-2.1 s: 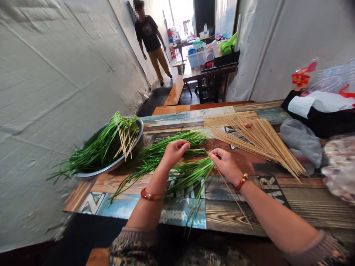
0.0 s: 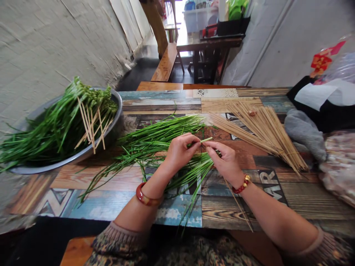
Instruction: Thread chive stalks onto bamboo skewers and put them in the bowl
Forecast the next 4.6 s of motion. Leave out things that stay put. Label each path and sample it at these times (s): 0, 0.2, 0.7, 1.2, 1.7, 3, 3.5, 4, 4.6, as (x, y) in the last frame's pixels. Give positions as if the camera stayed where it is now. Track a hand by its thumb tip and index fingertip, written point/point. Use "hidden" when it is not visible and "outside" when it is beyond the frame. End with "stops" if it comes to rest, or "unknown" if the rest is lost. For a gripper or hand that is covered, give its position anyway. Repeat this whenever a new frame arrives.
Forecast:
green chive stalk: (172, 152) (173, 152) (172, 154) (175, 159) hidden hidden hidden hidden hidden
left hand: (200, 143)/(201, 145) (200, 144)/(201, 147) (200, 145)/(202, 147) (204, 149)/(208, 152) (196, 145)/(198, 143) (187, 141)/(189, 127) (193, 141)/(192, 143) (194, 143)/(196, 141) (190, 140)/(191, 141)
right hand: (208, 148)/(202, 144) (209, 148)/(202, 144) (208, 148)/(207, 137) (210, 147)/(210, 146) (209, 147)/(208, 149) (208, 148)/(204, 146) stops

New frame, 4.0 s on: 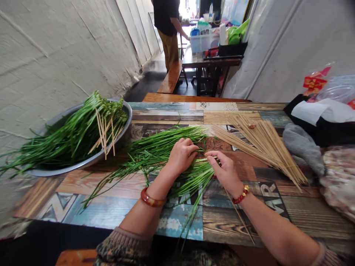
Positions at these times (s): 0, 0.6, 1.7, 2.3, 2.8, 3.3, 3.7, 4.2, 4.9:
green chive stalk: hidden (171, 156) (166, 154) (170, 159) (173, 164) (173, 164) (173, 164) (174, 165) (176, 166)
left hand: (196, 153)/(198, 151) (193, 150)/(194, 150) (188, 145)/(190, 147) (197, 151)/(200, 150) (203, 155)/(203, 153) (201, 154)/(203, 157) (202, 154)/(202, 159) (203, 155)/(203, 159) (203, 158)/(205, 161)

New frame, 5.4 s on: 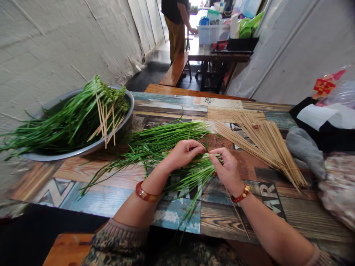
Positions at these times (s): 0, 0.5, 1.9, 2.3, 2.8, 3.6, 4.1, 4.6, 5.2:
bamboo skewer threaded with chives: (204, 168) (203, 172) (200, 173) (202, 172) (201, 176) (201, 177) (202, 171) (209, 166) (209, 166)
green chive stalk: hidden hidden hidden hidden hidden (164, 159) (167, 153) (180, 150) (181, 156)
left hand: (204, 150)/(206, 154) (190, 142)/(192, 144) (165, 115)/(164, 114) (188, 135)/(187, 122) (183, 129)/(182, 118) (197, 151)/(200, 150) (196, 147)/(197, 148) (211, 146)/(210, 147) (209, 150)/(211, 152)
right hand: (211, 156)/(211, 154) (211, 158)/(210, 163) (210, 159)/(208, 164) (211, 158)/(209, 162) (209, 160)/(207, 164) (209, 162)/(207, 166) (213, 157)/(210, 160) (216, 154)/(210, 150) (216, 154)/(211, 151)

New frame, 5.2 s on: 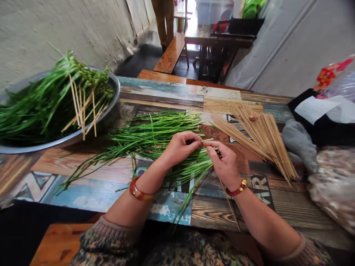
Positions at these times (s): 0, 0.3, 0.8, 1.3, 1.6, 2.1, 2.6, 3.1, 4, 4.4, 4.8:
right hand: (210, 148)/(204, 144) (210, 148)/(204, 145) (208, 147)/(204, 146) (209, 147)/(204, 145) (208, 147)/(205, 147) (208, 148)/(204, 146) (209, 148)/(204, 146) (209, 147)/(204, 145) (209, 147)/(208, 135) (209, 147)/(210, 145) (221, 142)/(210, 139)

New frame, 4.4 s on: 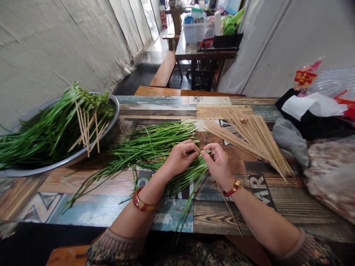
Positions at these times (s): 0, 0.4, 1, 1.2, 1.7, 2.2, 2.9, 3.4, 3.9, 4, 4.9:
bamboo skewer threaded with chives: (198, 168) (200, 163) (191, 159) (191, 159) (193, 160) (195, 169) stops
left hand: (199, 152)/(200, 157) (199, 152)/(200, 156) (193, 146)/(193, 151) (194, 147)/(192, 155) (198, 151)/(193, 158) (186, 143)/(189, 143) (186, 146)/(186, 149) (185, 146)/(185, 149) (192, 147)/(196, 146) (193, 148)/(195, 149) (190, 145)/(187, 147)
right hand: (204, 152)/(205, 150) (213, 147)/(204, 145) (199, 157)/(204, 165) (199, 157)/(204, 165) (199, 154)/(200, 159) (200, 154)/(199, 158) (199, 155)/(199, 158) (200, 155)/(199, 158) (201, 153)/(198, 153) stops

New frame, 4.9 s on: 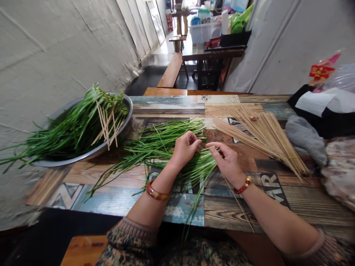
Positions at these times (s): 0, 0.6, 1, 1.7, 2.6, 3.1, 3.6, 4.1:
left hand: (200, 141)/(196, 143) (199, 139)/(202, 139) (208, 148)/(207, 150) (205, 144)/(204, 148) (208, 146)/(205, 148) stops
right hand: (211, 149)/(206, 147) (210, 149)/(207, 146) (211, 148)/(207, 147) (207, 150)/(204, 148) (211, 150)/(207, 147) (210, 151)/(206, 147) (210, 150)/(206, 147) (211, 151)/(209, 140)

